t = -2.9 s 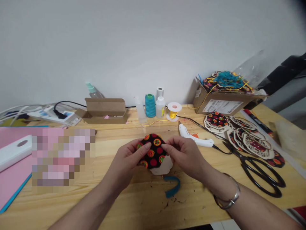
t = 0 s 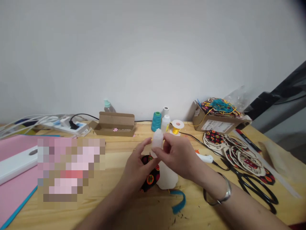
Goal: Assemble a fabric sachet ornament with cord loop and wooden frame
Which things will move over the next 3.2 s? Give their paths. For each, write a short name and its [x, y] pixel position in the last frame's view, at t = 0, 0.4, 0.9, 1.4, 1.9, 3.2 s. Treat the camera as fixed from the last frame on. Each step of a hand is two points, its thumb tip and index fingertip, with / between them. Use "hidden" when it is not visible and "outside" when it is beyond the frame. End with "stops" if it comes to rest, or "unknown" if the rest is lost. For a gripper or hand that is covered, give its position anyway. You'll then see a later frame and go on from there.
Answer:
black floral fabric piece: [148, 171] [154, 187] [142, 176] [157, 179] [156, 182] [156, 178]
translucent glue squeeze bottle: [157, 143] [162, 150] [192, 164] [186, 157] [186, 152] [173, 152]
right hand: [155, 147]/[161, 148] [172, 161]/[157, 159] [179, 158]/[178, 148] [176, 162]/[178, 152] [178, 158]/[180, 155] [167, 156]/[171, 154]

